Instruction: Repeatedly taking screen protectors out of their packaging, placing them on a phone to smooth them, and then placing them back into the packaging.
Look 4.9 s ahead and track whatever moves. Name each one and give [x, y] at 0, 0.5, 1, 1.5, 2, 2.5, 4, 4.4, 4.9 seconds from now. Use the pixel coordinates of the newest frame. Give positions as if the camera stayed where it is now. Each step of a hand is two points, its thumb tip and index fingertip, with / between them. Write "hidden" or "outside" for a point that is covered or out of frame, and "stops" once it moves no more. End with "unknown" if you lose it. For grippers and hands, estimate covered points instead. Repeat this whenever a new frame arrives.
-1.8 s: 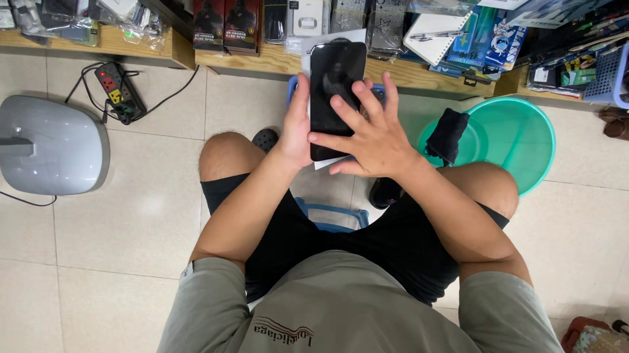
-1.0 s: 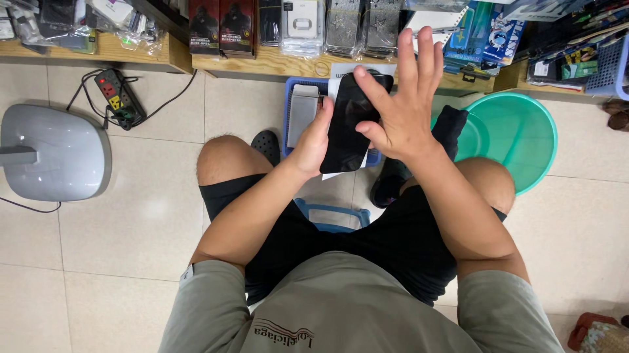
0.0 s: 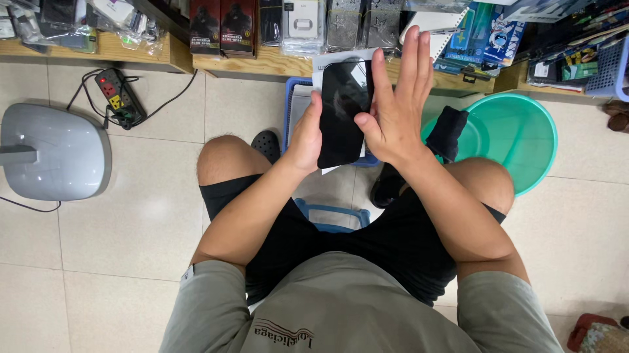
black screen protector with wing logo: [344, 114] [355, 101] [381, 100] [370, 84] [347, 91] [338, 91] [360, 89] [356, 87] [346, 85]
white paper sleeve: [321, 75] [342, 90] [337, 105] [344, 131] [307, 91] [295, 82] [312, 90] [309, 85] [301, 84]
left hand: [315, 93]/[352, 83] [335, 102]/[356, 88] [332, 93]/[343, 77] [312, 85]/[341, 75] [270, 76]/[312, 53] [262, 89]/[287, 60] [290, 73]/[309, 64] [284, 77]/[296, 58] [275, 81]/[292, 58]
right hand: [359, 123]/[376, 54] [366, 114]/[388, 50] [410, 64]/[399, 41] [435, 91]/[425, 44] [387, 133]/[410, 49] [376, 121]/[398, 46] [389, 124]/[415, 55] [391, 123]/[420, 46] [382, 116]/[404, 42]

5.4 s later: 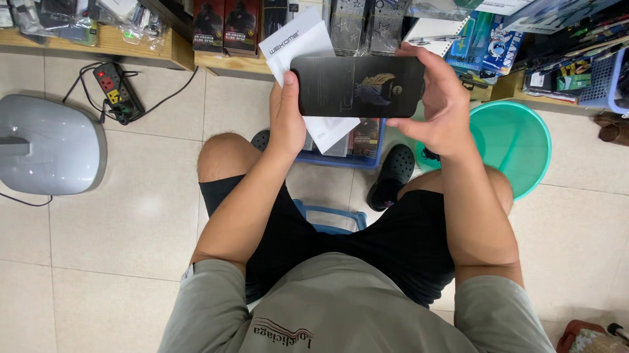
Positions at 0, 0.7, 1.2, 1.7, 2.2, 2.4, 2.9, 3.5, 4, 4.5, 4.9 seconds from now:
black screen protector with wing logo: [357, 86] [359, 90] [361, 87] [364, 84] [397, 94] [381, 104] [382, 105] [415, 102] [408, 115] [401, 127] [395, 120]
white paper sleeve: [309, 81] [308, 81] [311, 83] [319, 86] [346, 106] [365, 109] [363, 142] [362, 136] [351, 119] [353, 124] [351, 126]
left hand: [288, 75]/[297, 50] [295, 73]/[299, 48] [294, 75]/[309, 63] [293, 76]/[303, 66] [342, 93]/[353, 75] [364, 109]/[376, 96] [365, 110]/[390, 114] [357, 107]/[385, 106] [336, 95]/[352, 88] [343, 98]/[358, 96] [347, 99]/[362, 94]
right hand: [390, 121]/[417, 50] [390, 121]/[419, 62] [393, 121]/[422, 55] [393, 116]/[419, 47] [428, 71]/[437, 30] [401, 70]/[401, 54] [402, 61]/[398, 51] [490, 40]/[422, 36] [474, 47]/[400, 50] [461, 59]/[399, 65] [446, 49]/[386, 54]

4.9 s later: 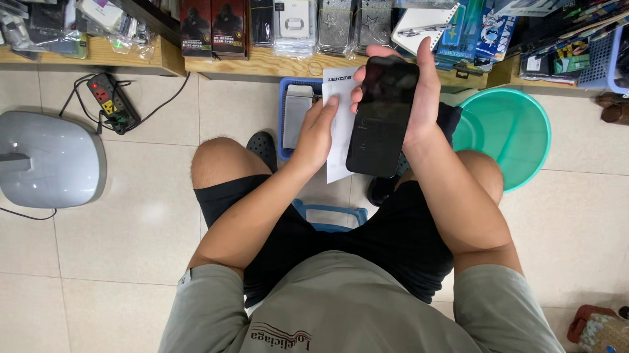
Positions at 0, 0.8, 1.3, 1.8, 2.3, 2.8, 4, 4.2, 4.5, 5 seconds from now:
black screen protector with wing logo: [382, 117] [383, 118] [392, 114] [408, 106] [390, 107] [373, 114] [318, 95] [299, 85] [325, 100] [337, 108]
white paper sleeve: [340, 125] [342, 128] [346, 129] [346, 128] [348, 139] [357, 163] [320, 165] [306, 158] [323, 166] [316, 125]
left hand: [334, 97]/[350, 91] [337, 99]/[351, 103] [341, 106]/[350, 106] [342, 100]/[344, 98] [350, 105]/[332, 121] [336, 113]/[356, 106] [286, 80]/[341, 80] [265, 71]/[321, 64] [293, 86]/[346, 80] [320, 96]/[353, 84]
right hand: [429, 41]/[369, 50] [430, 42]/[368, 54] [440, 59]/[375, 65] [468, 43]/[397, 48] [454, 40]/[393, 41] [437, 46]/[376, 45] [342, 157]/[315, 106] [327, 182]/[300, 137] [351, 158]/[334, 100] [334, 155]/[319, 94]

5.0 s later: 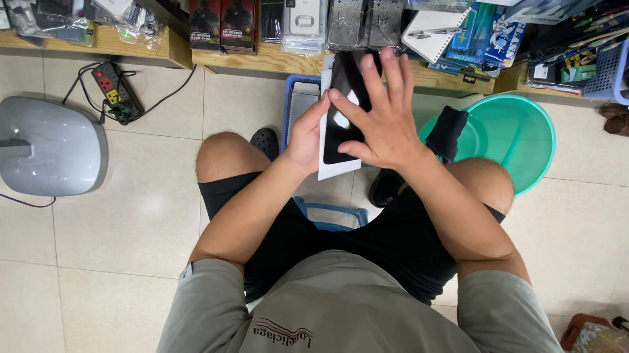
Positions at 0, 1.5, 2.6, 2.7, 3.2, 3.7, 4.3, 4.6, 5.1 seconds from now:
black screen protector with wing logo: [348, 106] [370, 89] [449, 64] [446, 65] [432, 64] [416, 71] [412, 75] [400, 84] [393, 90]
white paper sleeve: [326, 123] [368, 95] [374, 104] [373, 103] [370, 108] [372, 108] [379, 109] [384, 110] [395, 122]
left hand: [332, 94]/[365, 83] [360, 115]/[366, 81] [356, 105]/[351, 110] [356, 105]/[351, 110] [358, 106]/[357, 108] [357, 106]/[359, 110] [357, 108]/[365, 105] [365, 112]/[363, 112] [366, 113]/[375, 97]
right hand: [343, 153]/[331, 92] [365, 92]/[385, 48] [518, 36]/[491, 12] [521, 33]/[491, 13] [499, 35]/[479, 29] [483, 35]/[472, 34] [471, 36]/[474, 24] [452, 42]/[468, 27] [418, 50]/[441, 34]

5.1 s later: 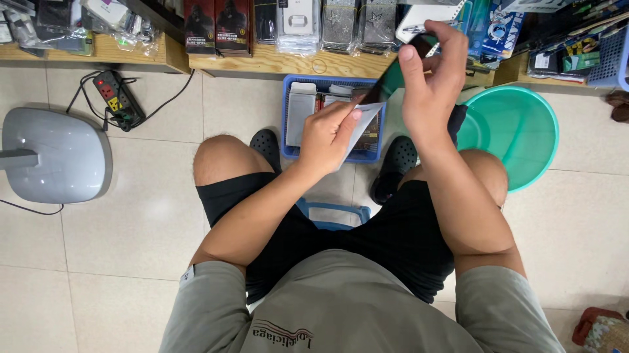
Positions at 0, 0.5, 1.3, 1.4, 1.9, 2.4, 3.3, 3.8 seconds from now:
white paper sleeve: [358, 127] [345, 151] [332, 139] [331, 140] [329, 128] [304, 105] [287, 106] [289, 109]
white paper sleeve: hidden hidden hidden hidden hidden [330, 143] [330, 143] [324, 102]
left hand: [358, 112]/[367, 95] [348, 104]/[336, 123] [328, 87]/[344, 80] [327, 86]/[343, 78] [354, 113]/[346, 87] [289, 62]/[285, 55] [273, 70]/[278, 65] [287, 72]/[293, 71]
right hand: [406, 46]/[430, 29] [443, 52]/[411, 25] [365, 90]/[360, 87] [358, 99]/[357, 89] [366, 93]/[361, 79] [340, 93]/[336, 82] [313, 121]/[312, 121] [324, 131]/[337, 122]

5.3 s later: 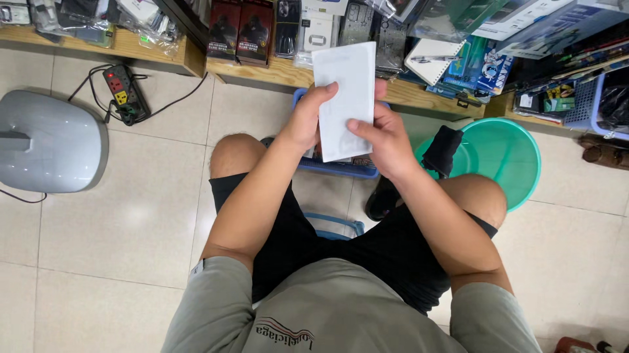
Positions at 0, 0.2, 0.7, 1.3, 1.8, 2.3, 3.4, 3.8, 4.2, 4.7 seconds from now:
white paper sleeve: [345, 101] hidden hidden hidden hidden [523, 41] [464, 114] [489, 108] [481, 108] [509, 65]
black screen protector with wing logo: hidden hidden [349, 38] [343, 41] [350, 37] [349, 45] [463, 78] [387, 124] [370, 140] [364, 129]
left hand: [346, 83]/[355, 67] [342, 84]/[370, 78] [346, 71]/[380, 82] [341, 84]/[379, 97] [333, 80]/[385, 103] [320, 85]/[372, 108] [374, 133]/[411, 162] [356, 113]/[408, 140] [342, 98]/[400, 136] [339, 98]/[388, 114]
right hand: [350, 121]/[352, 111] [341, 142]/[344, 142] [346, 142]/[349, 137] [348, 141]/[349, 139] [346, 140]/[344, 142] [374, 137]/[367, 122] [528, 54]/[480, 20] [434, 90]/[398, 63] [409, 104]/[373, 78] [411, 113]/[393, 70]

